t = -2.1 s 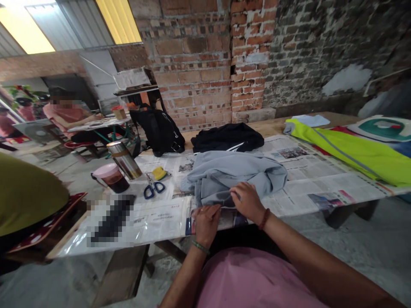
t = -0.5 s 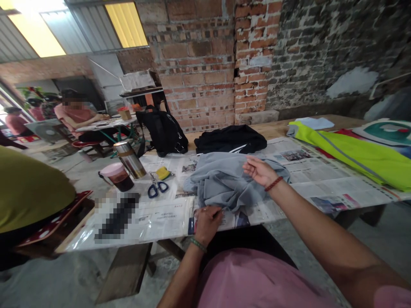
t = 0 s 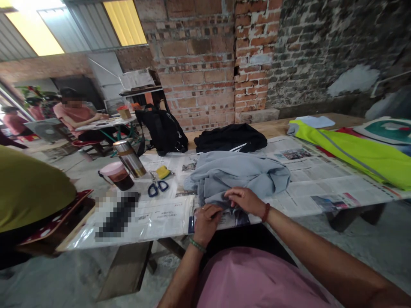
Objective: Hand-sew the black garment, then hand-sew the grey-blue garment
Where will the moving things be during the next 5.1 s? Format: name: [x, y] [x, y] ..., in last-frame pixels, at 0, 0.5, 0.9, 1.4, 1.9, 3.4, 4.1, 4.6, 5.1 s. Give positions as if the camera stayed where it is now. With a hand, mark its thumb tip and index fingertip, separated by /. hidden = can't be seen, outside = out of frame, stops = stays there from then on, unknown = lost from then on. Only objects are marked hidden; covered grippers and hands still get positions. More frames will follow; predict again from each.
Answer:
sewing needle with thread: [224, 195] hidden hidden hidden hidden [234, 160] [245, 195] [220, 217] [219, 218]
left hand: [220, 213]/[224, 212] [222, 218]/[229, 220] [222, 219]/[229, 219] [223, 216]/[227, 216] [221, 210]/[223, 213] [220, 211]/[223, 213] [214, 215]/[218, 213] stops
right hand: [229, 197]/[225, 197] [237, 211]/[230, 212] [235, 211]/[226, 213] [231, 207]/[221, 200] [234, 211]/[228, 207] [235, 157]/[236, 159] [249, 196]/[244, 198] [223, 219]/[221, 225] [222, 223]/[222, 228]

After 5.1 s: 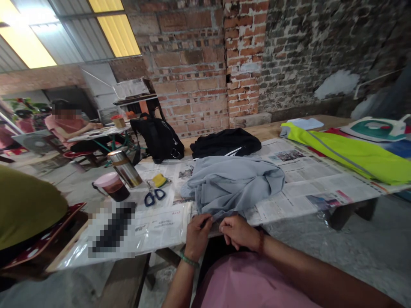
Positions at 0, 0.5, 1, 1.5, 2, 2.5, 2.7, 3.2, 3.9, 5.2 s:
sewing needle with thread: [218, 224] [217, 222] [218, 219] [222, 210] [218, 216] [223, 210] [229, 200] [236, 171] [220, 201] [222, 212]
left hand: [211, 220]/[214, 218] [213, 221]/[216, 221] [214, 221]/[217, 219] [216, 221]/[219, 218] [217, 221]/[220, 222] [219, 221]/[221, 222] [219, 223]/[221, 223] [214, 223]/[216, 218] [215, 223]/[217, 220] [215, 232]/[221, 233]
right hand: [221, 229]/[221, 235] [220, 225]/[219, 229] [222, 224]/[214, 226] [225, 211]/[222, 214] [219, 217]/[217, 219] [225, 206]/[224, 209] [228, 199]/[229, 203] [234, 170]/[236, 171] [225, 202]/[221, 203] [225, 217]/[221, 212]

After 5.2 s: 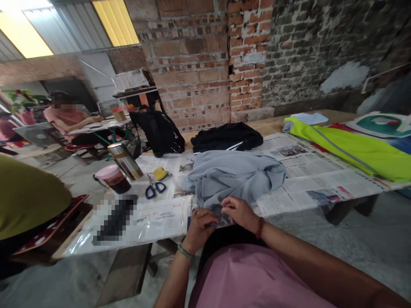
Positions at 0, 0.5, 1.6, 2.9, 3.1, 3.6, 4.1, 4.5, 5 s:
sewing needle with thread: [221, 205] [219, 211] [216, 208] [212, 209] [214, 205] [216, 200] [221, 173] [230, 159] [232, 157]
left hand: [214, 224]/[220, 225] [214, 222]/[219, 223] [213, 213]/[214, 212] [210, 212]/[213, 206] [210, 213]/[212, 210] [213, 213]/[213, 219] [212, 214]/[207, 225] [211, 214]/[208, 224] [210, 211]/[207, 220]
right hand: [224, 210]/[220, 206] [222, 212]/[220, 215] [224, 215]/[218, 210] [215, 211]/[213, 214] [216, 204]/[215, 208] [219, 195]/[219, 200] [221, 171]/[222, 176] [230, 156]/[231, 158] [232, 154]/[233, 157]

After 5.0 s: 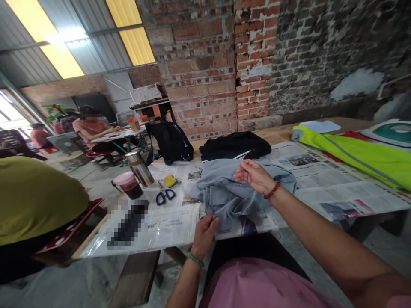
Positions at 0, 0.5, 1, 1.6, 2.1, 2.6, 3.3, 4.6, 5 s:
sewing needle with thread: [241, 166] [229, 210] [220, 225] [220, 223] [226, 219] [218, 219] [226, 203] [230, 201] [246, 196]
left hand: [219, 219]/[216, 228] [214, 217]/[217, 217] [214, 219]/[216, 216] [216, 222]/[218, 220] [217, 224]/[220, 221] [217, 228]/[220, 225] [217, 226]/[220, 225] [215, 217]/[216, 217] [220, 223]/[221, 221]
right hand: [240, 163]/[242, 165] [231, 213]/[231, 214] [221, 226]/[222, 231] [222, 225]/[224, 230] [229, 221]/[226, 223] [219, 220]/[217, 224] [225, 199]/[228, 202] [232, 204]/[228, 204] [247, 196]/[244, 196]

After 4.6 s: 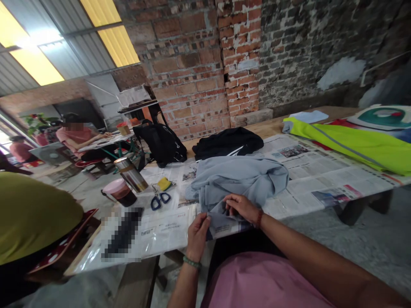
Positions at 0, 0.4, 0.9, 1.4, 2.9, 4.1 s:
sewing needle with thread: [224, 200] [240, 193] [244, 199] [243, 200] hidden hidden
left hand: [211, 218]/[211, 218] [215, 223]/[217, 221] [225, 228]/[228, 234] [230, 229]/[233, 224] [184, 218]/[185, 215] [180, 193]/[180, 194]
right hand: [227, 202]/[223, 203] [240, 193]/[238, 193] [247, 200]/[244, 201] [247, 202]/[242, 202] [273, 190]/[265, 182] [275, 177]/[272, 178]

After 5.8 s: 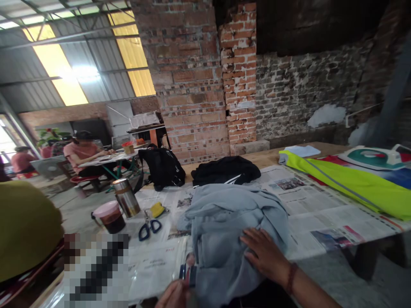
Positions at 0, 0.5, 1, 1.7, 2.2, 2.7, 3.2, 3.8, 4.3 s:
grey-blue garment: [232, 226] [234, 230] [235, 228] [235, 226] [235, 225] [232, 212] [229, 225] stops
sewing needle with thread: hidden hidden hidden [359, 199] [261, 224] [255, 182] [253, 228] [255, 233] [254, 227]
right hand: [248, 257]/[240, 241] [248, 253]/[242, 240] [240, 295]/[230, 289] [356, 201]/[363, 205] [264, 224]/[261, 227] [257, 185]/[254, 187] [257, 228]/[256, 233] [257, 235]/[254, 239] [258, 230]/[257, 236]

